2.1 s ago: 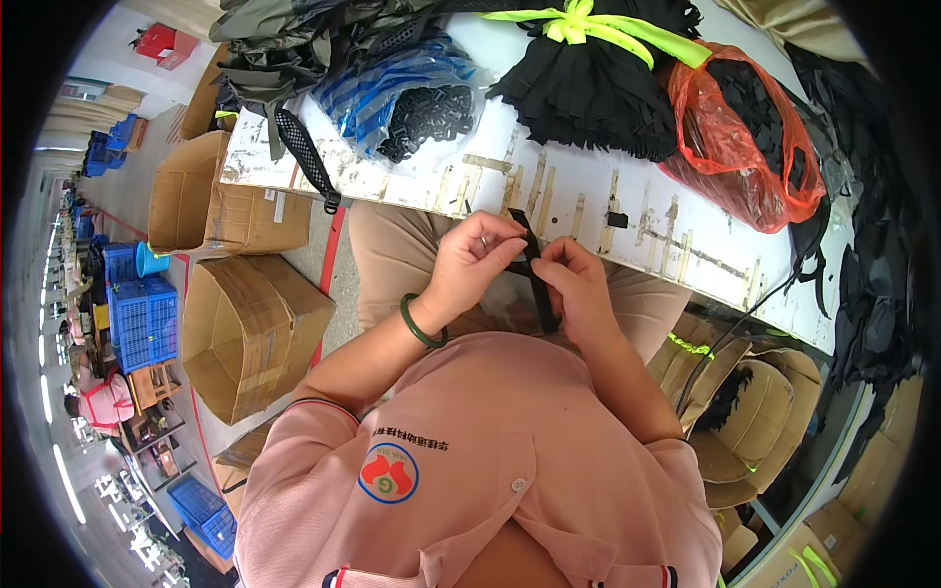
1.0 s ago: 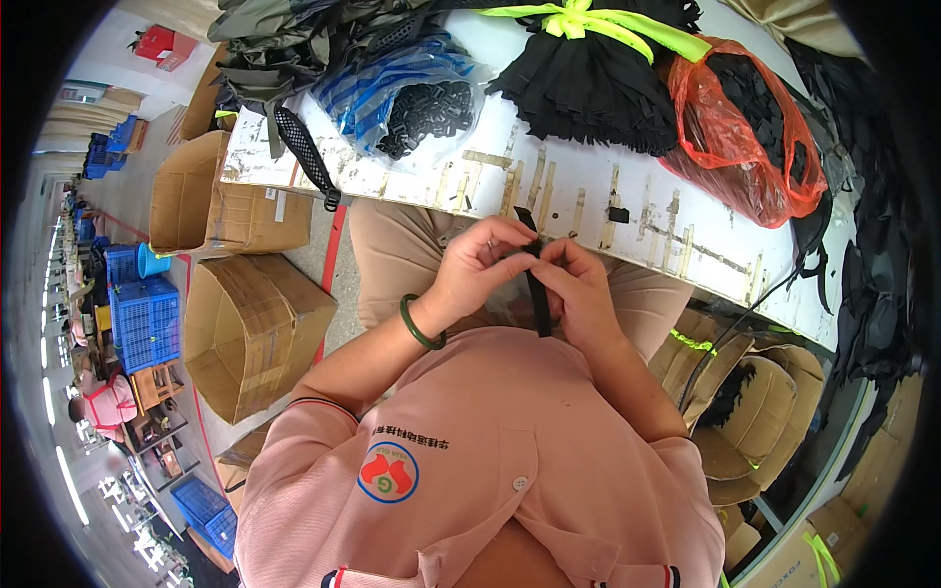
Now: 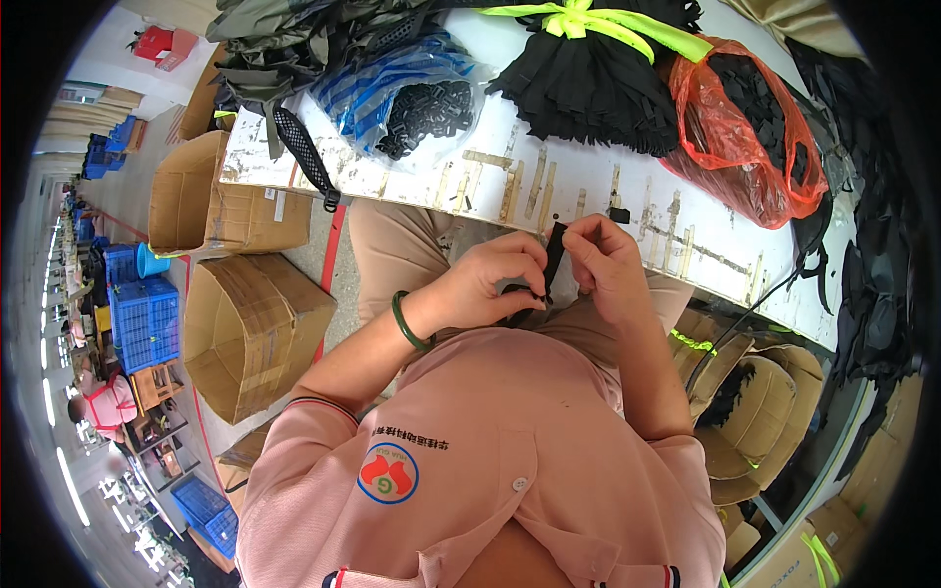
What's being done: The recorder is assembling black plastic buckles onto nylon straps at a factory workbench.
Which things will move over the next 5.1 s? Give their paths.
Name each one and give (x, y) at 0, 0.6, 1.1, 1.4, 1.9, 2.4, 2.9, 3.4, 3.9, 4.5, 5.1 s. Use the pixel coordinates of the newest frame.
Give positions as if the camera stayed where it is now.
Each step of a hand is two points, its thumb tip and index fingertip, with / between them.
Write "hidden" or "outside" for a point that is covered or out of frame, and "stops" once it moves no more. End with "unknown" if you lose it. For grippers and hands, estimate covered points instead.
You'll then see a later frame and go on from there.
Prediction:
black nylon strap: (550, 268) (526, 310) (499, 303) (496, 302) (489, 323) (492, 321) (511, 300) (520, 252) (522, 284) (516, 279) (533, 318)
small black elastic loop: (619, 215) (619, 215) (615, 212) (617, 214) (555, 268) (542, 261) (545, 240) (555, 242) (557, 293) (549, 269) hidden
left hand: (538, 307)/(537, 295) (547, 264)/(559, 268) (544, 264)/(551, 279) (537, 253)/(537, 266) (542, 270)/(539, 273) (538, 263)/(543, 259) (537, 244)/(543, 234) (539, 247)/(541, 234) (533, 309)/(546, 296) (546, 251)/(554, 250) (548, 276)/(545, 267)
right hand: (570, 242)/(572, 245) (571, 258)/(566, 252) (623, 218)/(631, 210) (619, 217)/(630, 212) (571, 273)/(563, 261) (557, 263)/(551, 250) (550, 264)/(551, 257) (558, 256)/(558, 250) (569, 286)/(577, 285) (554, 285)/(567, 280) (564, 262)/(580, 267)

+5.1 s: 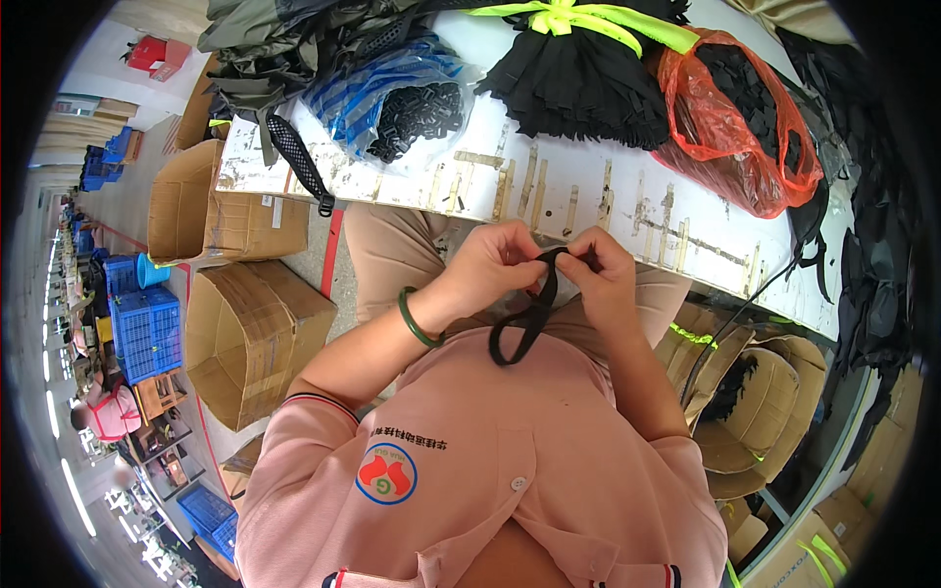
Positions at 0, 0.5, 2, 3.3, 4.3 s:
black nylon strap: (529, 316) (508, 299) (524, 267) hidden hidden
left hand: (543, 273)/(539, 264) (545, 282)/(537, 276) (533, 275)/(540, 252) (579, 199)/(579, 204) (587, 141)/(587, 145)
right hand: (559, 259)/(575, 263) (578, 263)/(594, 271) (582, 264)/(587, 253) (655, 114)/(667, 113) (613, 171)/(614, 153)

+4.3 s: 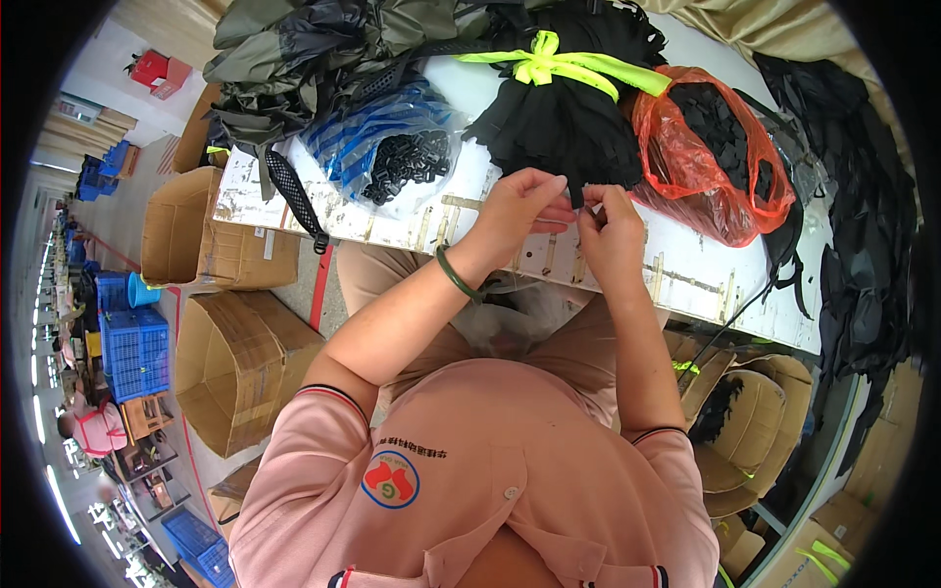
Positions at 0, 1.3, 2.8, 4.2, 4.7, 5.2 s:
black nylon strap: (575, 191) (533, 237) (534, 303) (546, 343) (521, 314) (499, 323)
black plastic buckle: hidden hidden (516, 256) (484, 253) (518, 262) (519, 283)
left hand: (564, 186)/(565, 189) (431, 168)/(435, 146) (512, 264)/(519, 252) (490, 246)/(491, 246) (509, 270)/(502, 259) (518, 306)/(513, 288)
right hand: (589, 213)/(590, 196) (532, 259)/(537, 255) (533, 271)/(533, 276) (611, 399)/(605, 394) (523, 278)/(532, 282) (533, 284)/(534, 277)

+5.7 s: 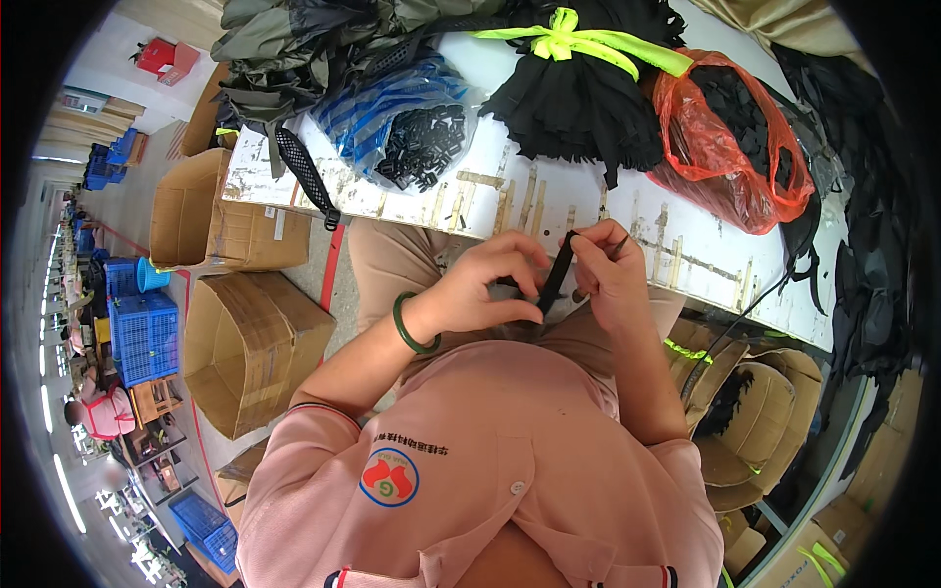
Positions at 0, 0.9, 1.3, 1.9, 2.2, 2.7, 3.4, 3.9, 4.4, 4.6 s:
black nylon strap: (554, 279) (505, 311) (493, 322) (493, 324) (489, 326) (483, 334) (513, 309) (516, 259) (531, 329) (487, 318)
small black elastic loop: hidden hidden hidden (744, 140) (567, 262) (542, 276) (546, 247) (552, 246) (547, 263) (545, 269)
left hand: (536, 307)/(534, 292) (548, 270)/(544, 278) (543, 275)/(537, 284) (542, 270)/(533, 277) (542, 277)/(535, 279) (538, 282)/(537, 283) (538, 250)/(544, 243) (539, 252)/(540, 240) (535, 336)/(544, 321) (544, 293)/(541, 287)
right hand: (576, 244)/(580, 242) (743, 143)/(755, 138) (738, 145)/(753, 139) (743, 145)/(749, 144) (590, 265)/(578, 253) (561, 290)/(551, 275) (550, 269)/(550, 259) (557, 257)/(558, 251) (559, 322)/(562, 303) (565, 287)/(570, 275)

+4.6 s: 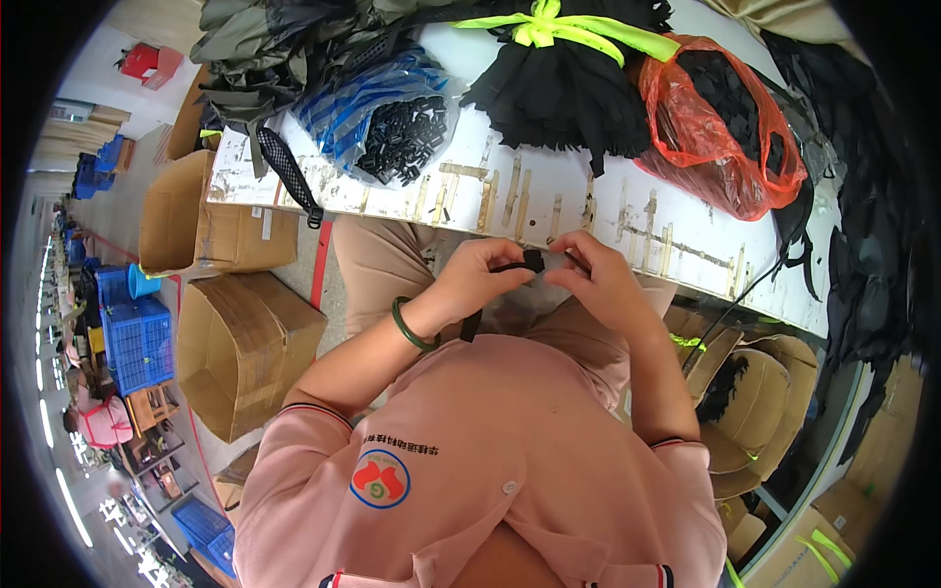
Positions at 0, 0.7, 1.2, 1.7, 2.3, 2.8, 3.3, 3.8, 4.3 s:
black nylon strap: (476, 312) (504, 315) (513, 322) (555, 277) hidden hidden hidden hidden hidden
black nylon strap: hidden hidden hidden hidden (584, 162) (569, 220) (523, 234) (507, 262) (520, 261)
black plastic buckle: hidden hidden hidden hidden hidden hidden hidden (413, 175) (510, 213)
left hand: (533, 285)/(530, 278) (532, 271)/(549, 261) (529, 270)/(527, 262) (545, 290)/(544, 293) (539, 269)/(544, 251) (535, 283)/(527, 280) (425, 180)/(411, 164) (422, 189)/(413, 171) (501, 220)/(506, 210)
right hand: (554, 278)/(559, 266) (550, 280)/(559, 277) (555, 267)/(563, 270) (585, 268)/(596, 276) (588, 181)/(597, 185) (591, 167)/(591, 174) (525, 242)/(529, 244) (508, 251)/(511, 252) (522, 231)/(523, 237)

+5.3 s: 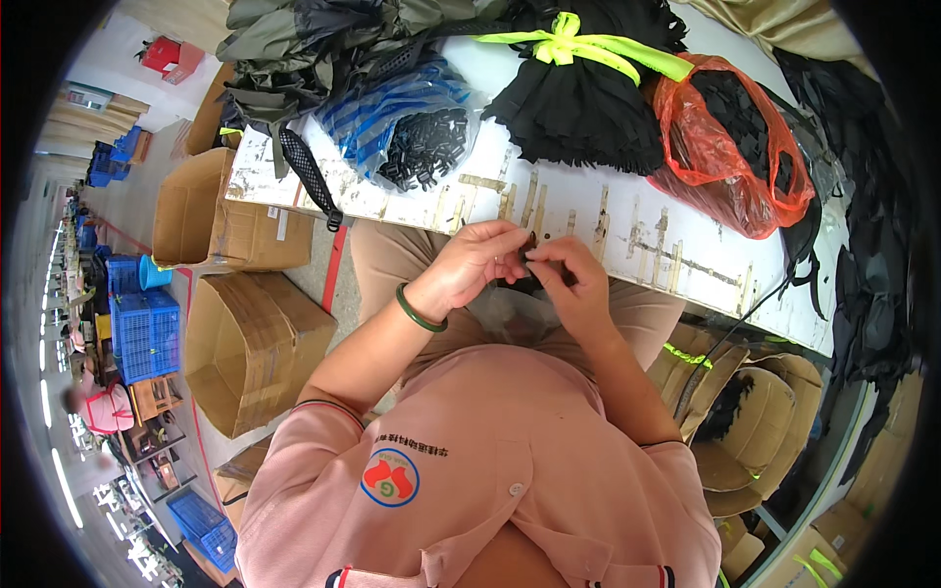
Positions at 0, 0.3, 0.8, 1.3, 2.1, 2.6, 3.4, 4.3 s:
black nylon strap: (529, 253) (563, 322) (537, 292) (538, 296) (538, 292) (529, 291) (541, 303) (528, 306)
black plastic buckle: (526, 250) (505, 238) (534, 249) (530, 245) (529, 262) hidden hidden hidden
left hand: (519, 236)/(525, 244) (505, 229)/(503, 233) (524, 257)/(523, 250) (520, 249)/(519, 244) (528, 283)/(522, 267) (532, 312)/(532, 297) (536, 337)/(537, 316) (538, 266)/(545, 271)
right hand: (541, 266)/(540, 259) (612, 359)/(617, 355) (536, 265)/(544, 272) (535, 268)/(542, 274) (554, 263)/(554, 263) (554, 286)/(555, 284) (575, 263)/(576, 266) (563, 284)/(569, 258)

